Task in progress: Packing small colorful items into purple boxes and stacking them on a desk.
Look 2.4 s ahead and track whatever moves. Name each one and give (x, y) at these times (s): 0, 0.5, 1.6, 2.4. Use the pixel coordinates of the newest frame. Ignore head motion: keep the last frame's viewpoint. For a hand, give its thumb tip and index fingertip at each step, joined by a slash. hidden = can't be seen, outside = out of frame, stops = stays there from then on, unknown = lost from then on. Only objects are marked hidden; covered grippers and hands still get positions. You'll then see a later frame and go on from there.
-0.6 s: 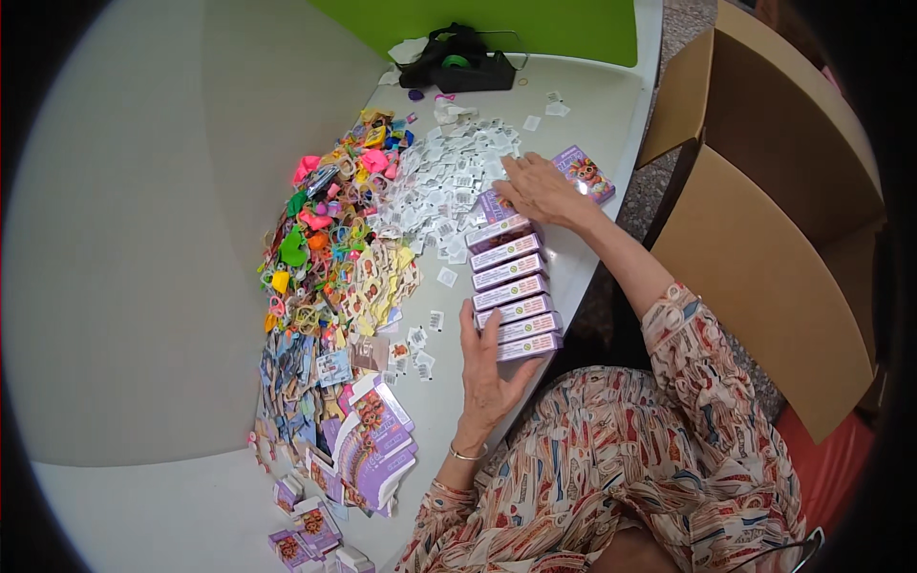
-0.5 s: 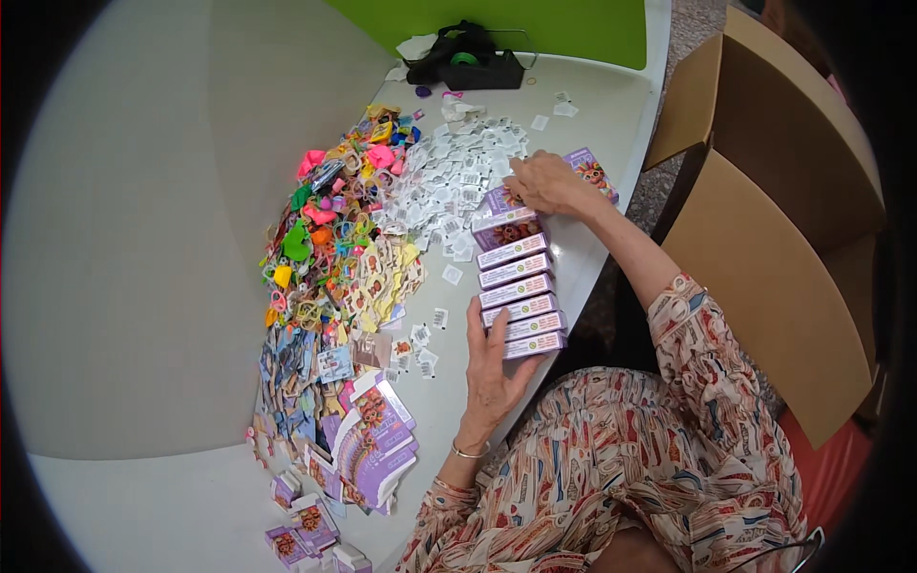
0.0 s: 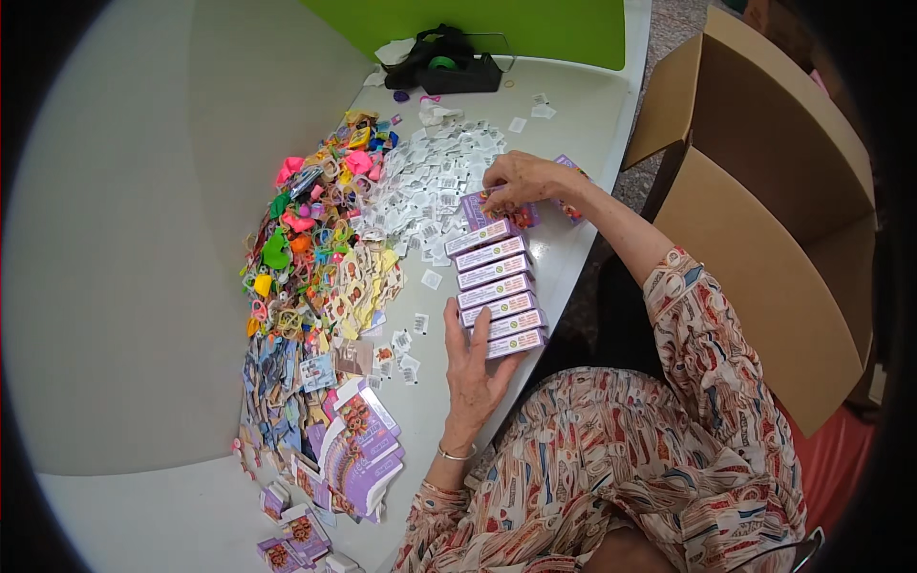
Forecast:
purple printed toy box: (497, 211) (486, 182) (452, 243) (469, 244)
left hand: (516, 353)/(485, 308) (514, 338)/(459, 273) (416, 277)/(415, 242) (446, 287)/(442, 265)
right hand: (484, 210)/(502, 197) (483, 161)/(484, 162) (461, 291)/(444, 185) (486, 291)/(453, 207)

